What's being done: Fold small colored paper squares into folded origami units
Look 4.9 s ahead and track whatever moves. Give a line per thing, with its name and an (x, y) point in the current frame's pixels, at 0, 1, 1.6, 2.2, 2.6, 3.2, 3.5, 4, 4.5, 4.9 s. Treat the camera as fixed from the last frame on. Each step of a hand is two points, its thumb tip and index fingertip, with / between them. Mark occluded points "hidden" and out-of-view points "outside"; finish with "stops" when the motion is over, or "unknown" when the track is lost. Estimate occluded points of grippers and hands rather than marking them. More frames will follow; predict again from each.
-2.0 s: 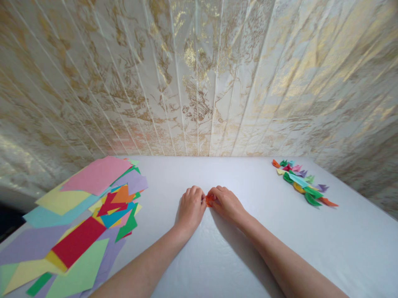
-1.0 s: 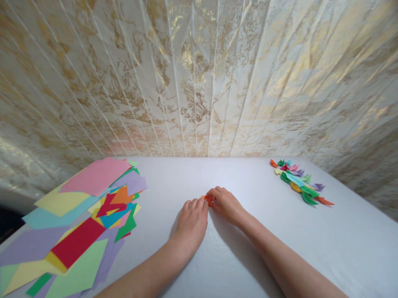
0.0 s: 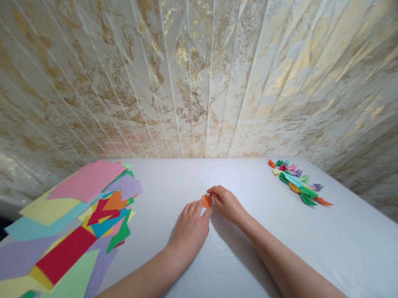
left hand: (203, 219)/(210, 210) (205, 210)/(207, 208) (202, 207)/(205, 208) (202, 199)/(201, 196) (201, 210)/(207, 204) (200, 209)/(203, 211) (199, 209)/(201, 211) (198, 205)/(201, 208) (197, 204)/(199, 208) (197, 209)/(206, 206)
right hand: (215, 196)/(207, 195) (212, 188)/(209, 191) (213, 187)/(208, 192) (209, 199)/(207, 196) (212, 198)/(210, 193) (214, 208)/(208, 207) (211, 206)/(209, 208) (211, 204)/(210, 207) stops

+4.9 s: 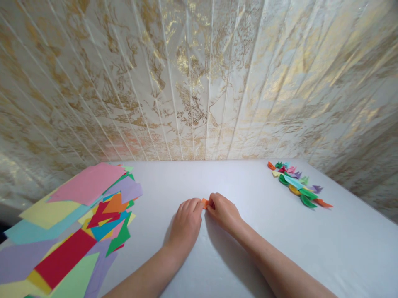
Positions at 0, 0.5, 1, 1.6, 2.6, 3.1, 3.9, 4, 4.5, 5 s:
left hand: (197, 211)/(206, 208) (197, 220)/(207, 209) (198, 221)/(206, 209) (196, 219)/(200, 217) (193, 205)/(200, 202) (195, 208)/(201, 208) (196, 208)/(203, 210) (197, 207)/(201, 210) (198, 206)/(200, 210) (197, 206)/(197, 211)
right hand: (211, 204)/(211, 208) (213, 204)/(211, 207) (213, 209)/(208, 215) (215, 217)/(209, 217) (208, 215)/(198, 209) (213, 209)/(203, 209) (213, 211)/(205, 213) (214, 211)/(205, 213) (215, 212)/(205, 215) (209, 209)/(204, 214)

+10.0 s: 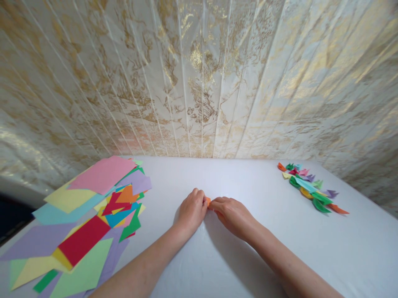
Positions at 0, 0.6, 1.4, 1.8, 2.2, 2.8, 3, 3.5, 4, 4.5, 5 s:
left hand: (204, 200)/(205, 203) (202, 201)/(206, 203) (200, 203)/(207, 204) (200, 203)/(207, 204) (201, 203)/(207, 205) (201, 203)/(207, 204) (200, 203)/(207, 204) (201, 203)/(207, 204) (201, 209)/(208, 209) (199, 210)/(206, 206) (203, 210)/(211, 208)

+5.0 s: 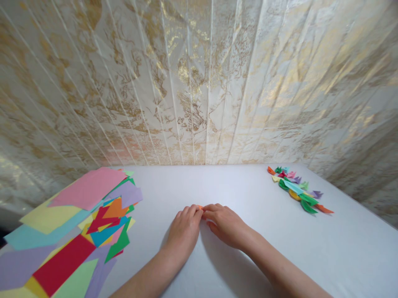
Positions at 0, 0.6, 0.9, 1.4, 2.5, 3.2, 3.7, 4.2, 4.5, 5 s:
left hand: (195, 220)/(204, 217) (196, 220)/(206, 215) (197, 220)/(205, 216) (197, 224)/(206, 217) (197, 215)/(199, 209) (197, 214)/(202, 215) (200, 212)/(202, 213) (199, 210)/(204, 208) (198, 208)/(204, 205) (200, 206)/(203, 205)
right hand: (211, 222)/(200, 220) (209, 232)/(199, 219) (207, 231)/(200, 225) (206, 237)/(202, 233) (213, 212)/(203, 209) (210, 212)/(201, 212) (209, 211)/(206, 211) (212, 211)/(206, 209) (209, 211)/(205, 207) (208, 211)/(205, 208)

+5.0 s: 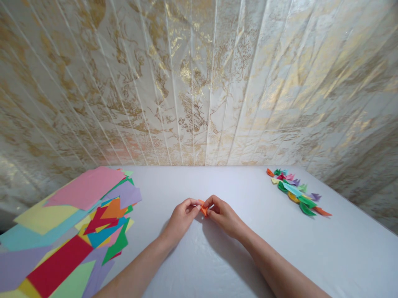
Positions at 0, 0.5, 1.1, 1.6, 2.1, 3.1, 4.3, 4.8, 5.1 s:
left hand: (200, 207)/(203, 206) (202, 217)/(206, 213) (201, 216)/(206, 213) (199, 216)/(205, 213) (198, 216)/(206, 213) (197, 212)/(199, 212) (194, 211)/(197, 208) (197, 208)/(197, 208) (198, 210)/(200, 211)
right hand: (207, 213)/(205, 209) (207, 212)/(206, 210) (206, 212)/(205, 209) (206, 212)/(205, 210) (206, 213)/(205, 210) (207, 215)/(201, 200) (207, 218)/(198, 208) (203, 216)/(198, 209) (205, 207)/(202, 211)

